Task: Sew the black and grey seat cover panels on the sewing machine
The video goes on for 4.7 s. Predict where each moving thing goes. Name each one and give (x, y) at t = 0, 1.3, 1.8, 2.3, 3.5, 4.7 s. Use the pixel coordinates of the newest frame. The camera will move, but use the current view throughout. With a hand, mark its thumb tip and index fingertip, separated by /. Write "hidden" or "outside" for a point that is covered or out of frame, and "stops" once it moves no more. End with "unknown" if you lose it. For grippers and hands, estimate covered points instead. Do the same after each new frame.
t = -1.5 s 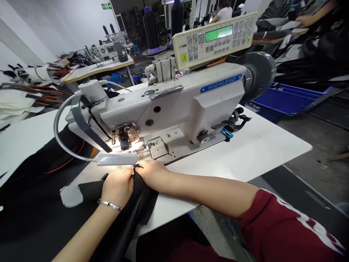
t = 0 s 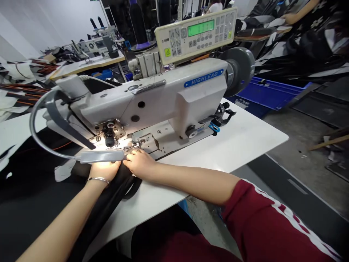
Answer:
black and grey seat cover: (44, 196) (33, 186) (33, 192) (46, 158) (46, 174) (41, 176)
right hand: (127, 166)/(128, 164) (124, 169)/(124, 163) (125, 173)/(122, 166) (112, 184)/(116, 168) (127, 173)/(126, 171) (125, 178)/(123, 170)

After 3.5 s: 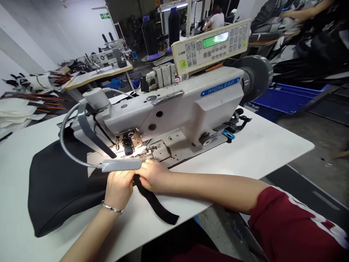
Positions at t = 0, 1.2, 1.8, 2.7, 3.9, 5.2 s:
black and grey seat cover: (65, 182) (60, 184) (61, 172) (62, 171) outside hidden
left hand: (131, 174)/(136, 171) (128, 176)/(136, 170) (126, 167)/(130, 168) (128, 168)/(133, 165) outside unknown
right hand: (140, 181)/(139, 179) (137, 187)/(135, 178) (134, 183)/(133, 171) (135, 181)/(132, 172) (71, 239)/(74, 211) outside

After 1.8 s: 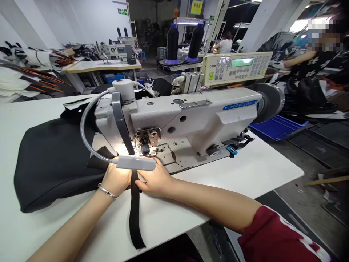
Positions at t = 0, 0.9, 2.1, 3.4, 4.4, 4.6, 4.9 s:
right hand: (135, 182)/(135, 170) (137, 181)/(134, 171) (60, 238)/(67, 206) outside unknown

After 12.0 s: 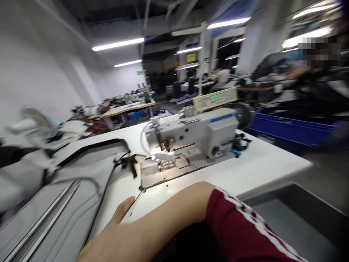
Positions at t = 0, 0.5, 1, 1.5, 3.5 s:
black and grey seat cover: (60, 204) (60, 204) (60, 204) (60, 204) (62, 221)
long grey strip with black edge: hidden hidden (121, 203) outside hidden

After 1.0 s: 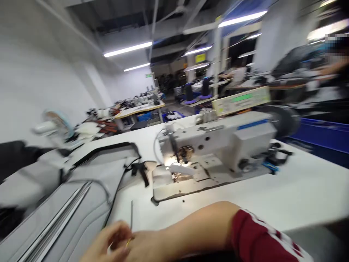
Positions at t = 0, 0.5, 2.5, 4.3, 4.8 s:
black and grey seat cover: (68, 207) (68, 207) outside outside (45, 257)
long grey strip with black edge: (129, 222) outside hidden hidden outside
left hand: (132, 243)/(128, 239) outside/(132, 253) outside (120, 205)/(120, 189) (123, 196)/(130, 186)

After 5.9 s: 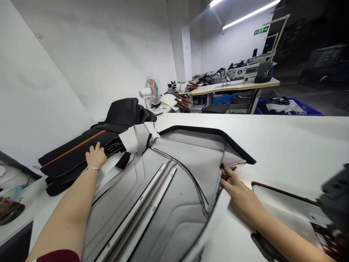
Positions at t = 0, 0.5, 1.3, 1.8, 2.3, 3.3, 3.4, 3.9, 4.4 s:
black and grey seat cover: (155, 193) (152, 190) (158, 199) (157, 193) (153, 190) (200, 190) (204, 187) (213, 204) (221, 224)
long grey strip with black edge: (204, 244) (231, 223) outside outside (174, 255) outside outside outside outside
left hand: (105, 153)/(105, 149) (123, 141)/(123, 139) (228, 199)/(226, 183) (210, 185)/(211, 172) (216, 198)/(222, 193) (267, 213)/(276, 208) (271, 213)/(279, 209) (299, 225)/(303, 218) (335, 256)/(329, 257)
right hand: (233, 190)/(214, 176) (234, 192)/(216, 180) (243, 251)/(232, 239) (234, 222)/(224, 213) (238, 193)/(232, 186) outside outside outside outside

